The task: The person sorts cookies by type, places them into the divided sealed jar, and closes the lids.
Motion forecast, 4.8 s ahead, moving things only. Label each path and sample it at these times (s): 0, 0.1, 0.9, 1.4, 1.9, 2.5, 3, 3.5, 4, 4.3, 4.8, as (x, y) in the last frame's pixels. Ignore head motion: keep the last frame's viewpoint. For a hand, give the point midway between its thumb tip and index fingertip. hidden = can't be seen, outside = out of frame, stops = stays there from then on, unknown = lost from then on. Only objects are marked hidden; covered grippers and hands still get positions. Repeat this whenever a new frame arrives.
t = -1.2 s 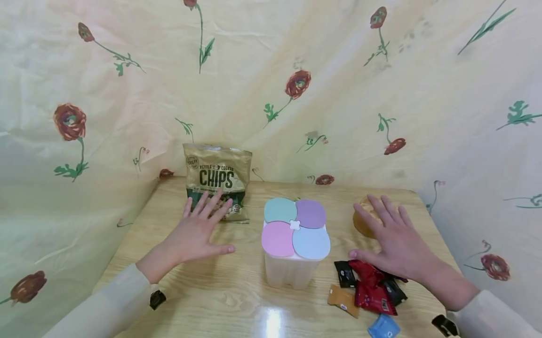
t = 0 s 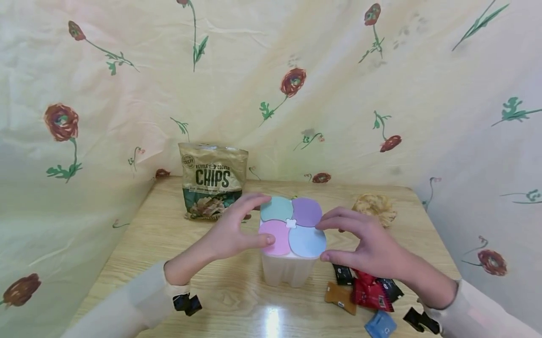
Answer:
light blue jar lid flap: (307, 242) (307, 242) (307, 241) (306, 241) (305, 239) (303, 228) (300, 221) stops
left hand: (280, 218) (282, 220) (280, 220) (281, 219) (281, 221) (297, 225) (303, 231) stops
right hand: (327, 245) (326, 246) (325, 247) (325, 247) (329, 244) (325, 226) (319, 215) (334, 208) (358, 232) (352, 251) (344, 259)

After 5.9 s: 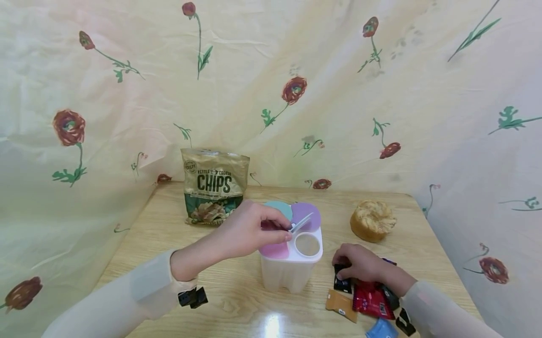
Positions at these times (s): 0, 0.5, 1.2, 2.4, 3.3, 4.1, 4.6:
black cookie packet: (342, 277) (339, 260) (347, 225) (311, 240) hidden hidden hidden
right hand: (343, 271) (342, 254) (356, 225) (318, 241) (323, 238) (348, 260) (341, 284)

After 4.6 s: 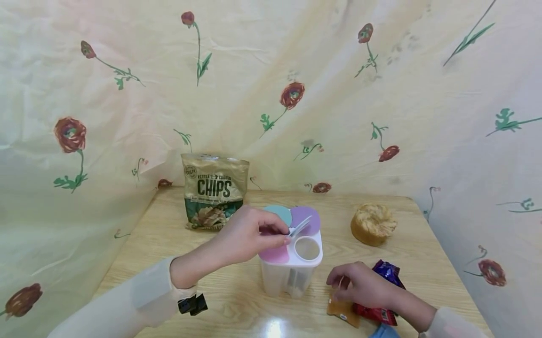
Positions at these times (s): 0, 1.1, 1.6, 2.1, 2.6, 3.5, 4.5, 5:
orange cookie packet: (342, 309) (341, 309) (337, 301) (337, 245) (331, 230) (310, 242) (305, 252) hidden
right hand: (338, 292) (343, 303) (343, 296) (350, 242) (350, 229) (327, 240) (312, 255) (312, 253)

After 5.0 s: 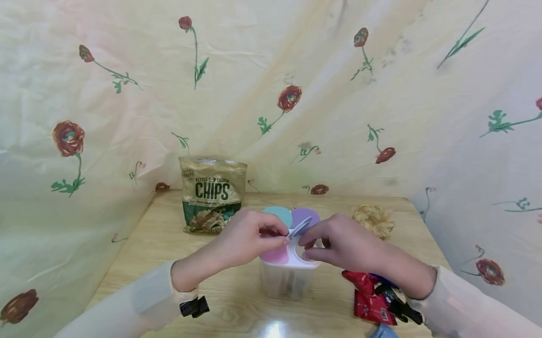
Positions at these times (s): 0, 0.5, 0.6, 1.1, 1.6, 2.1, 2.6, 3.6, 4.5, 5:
right hand: (310, 253) (349, 247) (360, 250) (394, 288) (397, 318) (390, 327) stops

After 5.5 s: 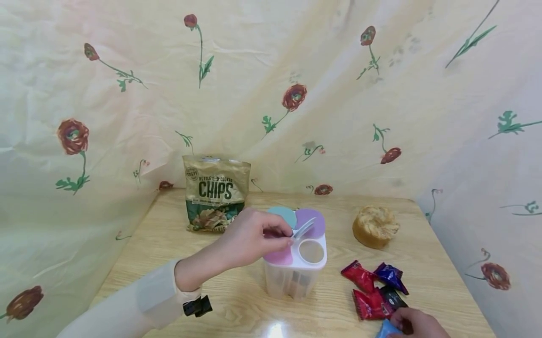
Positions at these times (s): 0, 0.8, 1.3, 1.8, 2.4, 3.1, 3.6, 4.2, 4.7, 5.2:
light blue cookie packet: (389, 330) (379, 275) (342, 239) (320, 240) (313, 251) hidden hidden hidden hidden hidden
right hand: (396, 331) (389, 275) (359, 241) (335, 242) (323, 254) (316, 255) (341, 240) (399, 264) (406, 296) (401, 308)

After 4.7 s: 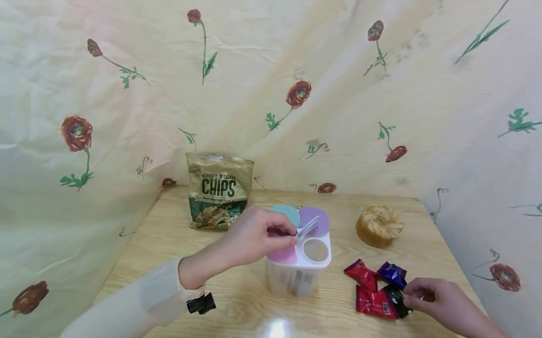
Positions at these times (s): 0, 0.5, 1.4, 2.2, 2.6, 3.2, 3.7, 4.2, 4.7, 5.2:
black cookie packet: (398, 301) (397, 299) (396, 301) (399, 299) (400, 300) (392, 272) (358, 236) (323, 238) (316, 247) (315, 254)
right hand: (411, 297) (405, 309) (401, 309) (407, 304) (406, 294) (401, 265) (374, 230) (336, 233) (329, 243) (320, 247)

